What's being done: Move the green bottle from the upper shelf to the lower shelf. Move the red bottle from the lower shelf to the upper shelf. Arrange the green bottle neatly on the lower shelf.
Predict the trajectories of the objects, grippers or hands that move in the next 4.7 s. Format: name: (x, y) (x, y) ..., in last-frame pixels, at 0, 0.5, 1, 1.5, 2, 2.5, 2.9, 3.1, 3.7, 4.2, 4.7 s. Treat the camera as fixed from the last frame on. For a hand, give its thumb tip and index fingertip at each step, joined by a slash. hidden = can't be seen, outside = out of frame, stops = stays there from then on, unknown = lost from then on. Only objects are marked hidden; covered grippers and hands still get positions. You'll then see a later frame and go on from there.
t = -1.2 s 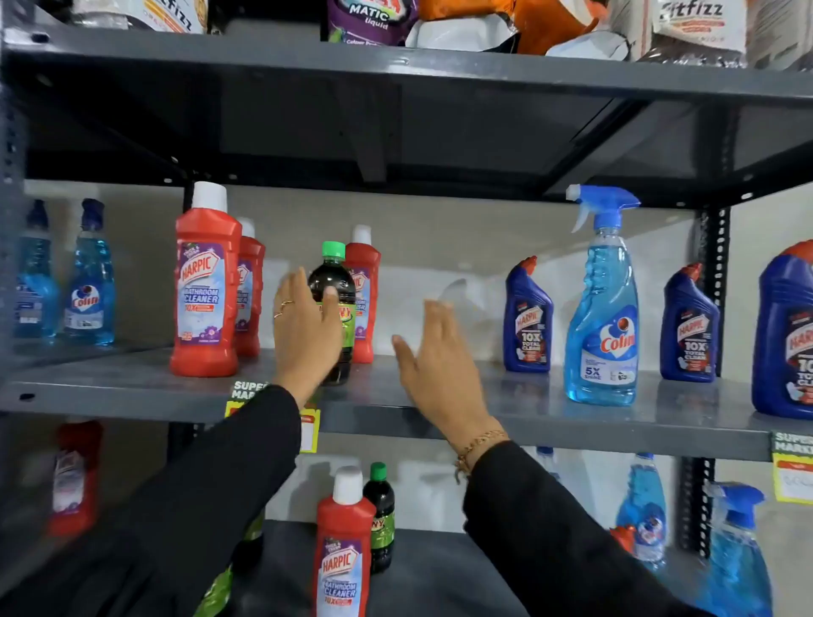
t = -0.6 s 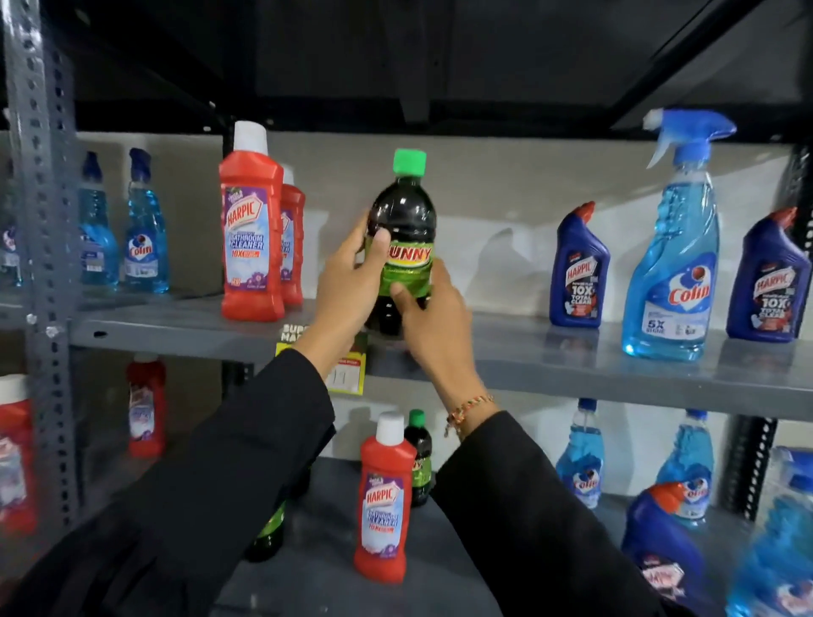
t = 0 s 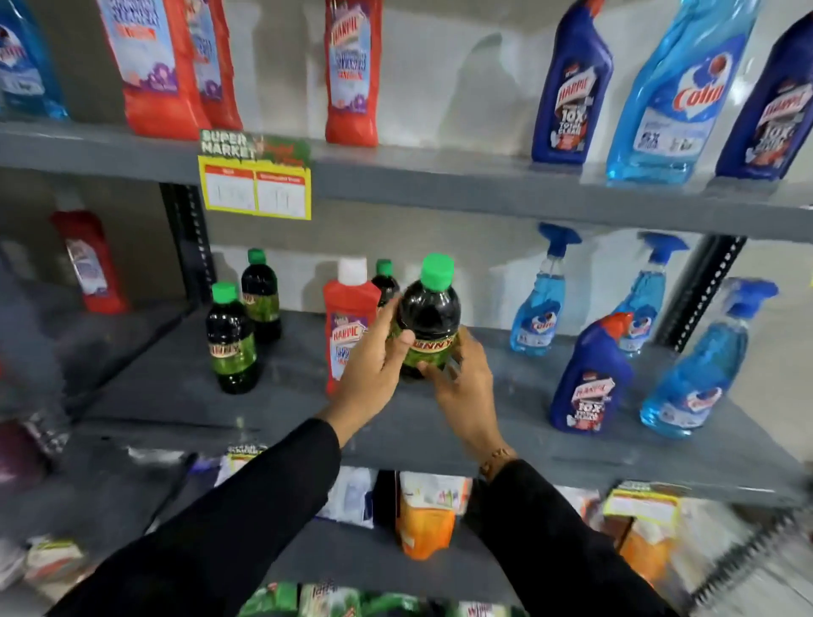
dark Sunny bottle with green cap and label: (428, 321) (435, 352) (404, 339) (404, 339) (404, 339) (404, 339) (404, 339) (404, 339) (405, 348) (377, 347) (378, 345)
red Harpic bathroom cleaner bottle: (349, 329) (349, 329) (350, 325) (344, 338) outside (332, 14) (337, 36) stops
left hand: (414, 325)/(409, 285) (420, 361)/(415, 337) (332, 320)/(323, 311) (323, 342)/(319, 330) outside (307, 11)/outside (271, 74)/(258, 32) (380, 303)/(386, 284) (402, 349)/(388, 329) (363, 353)/(349, 334) (622, 100)/(628, 83)
right hand: (418, 362)/(439, 320) (433, 399)/(445, 368) (354, 384)/(375, 355) (355, 379)/(368, 356) (317, 33)/(347, 1) (330, 40)/(347, 51) (385, 137)/(378, 113) (412, 337)/(428, 303) (406, 389)/(413, 366) (378, 389)/(401, 355) (710, 158)/(707, 145)

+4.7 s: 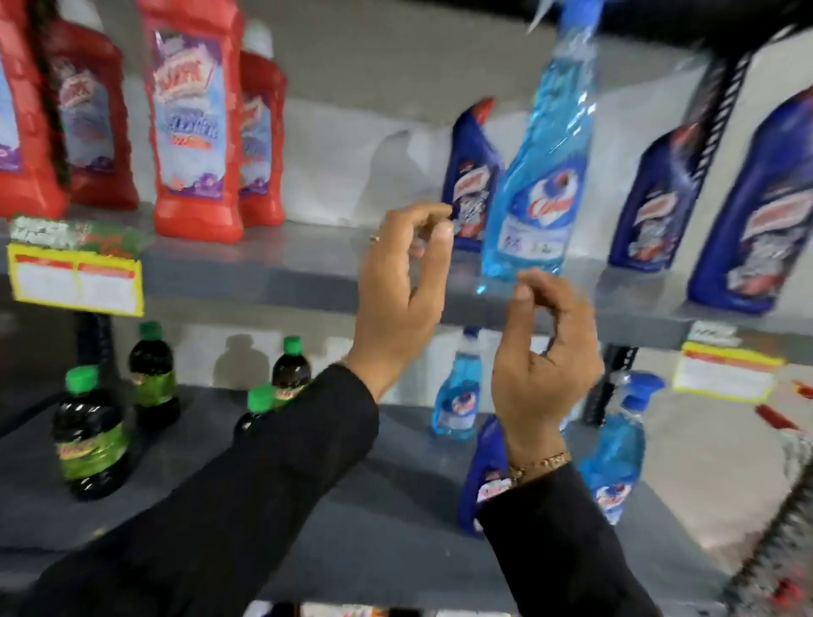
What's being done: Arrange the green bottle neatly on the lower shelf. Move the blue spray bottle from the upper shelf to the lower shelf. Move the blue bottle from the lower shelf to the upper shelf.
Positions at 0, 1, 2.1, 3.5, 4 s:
light blue Colin spray bottle: (544, 165) (609, 280) (410, 449) (414, 458) (414, 458)
dark blue Harpic bottle with red cap: (486, 477) (486, 477) (486, 477) (580, 158) (508, 192)
left hand: (441, 225)/(449, 208) (575, 318)/(543, 241) (402, 484)/(381, 451) (580, 175)/(571, 108) (515, 189)/(506, 148)
right hand: (529, 283)/(529, 269) (563, 382)/(595, 331) (440, 504)/(442, 471) (577, 231)/(649, 177) (519, 233)/(538, 215)

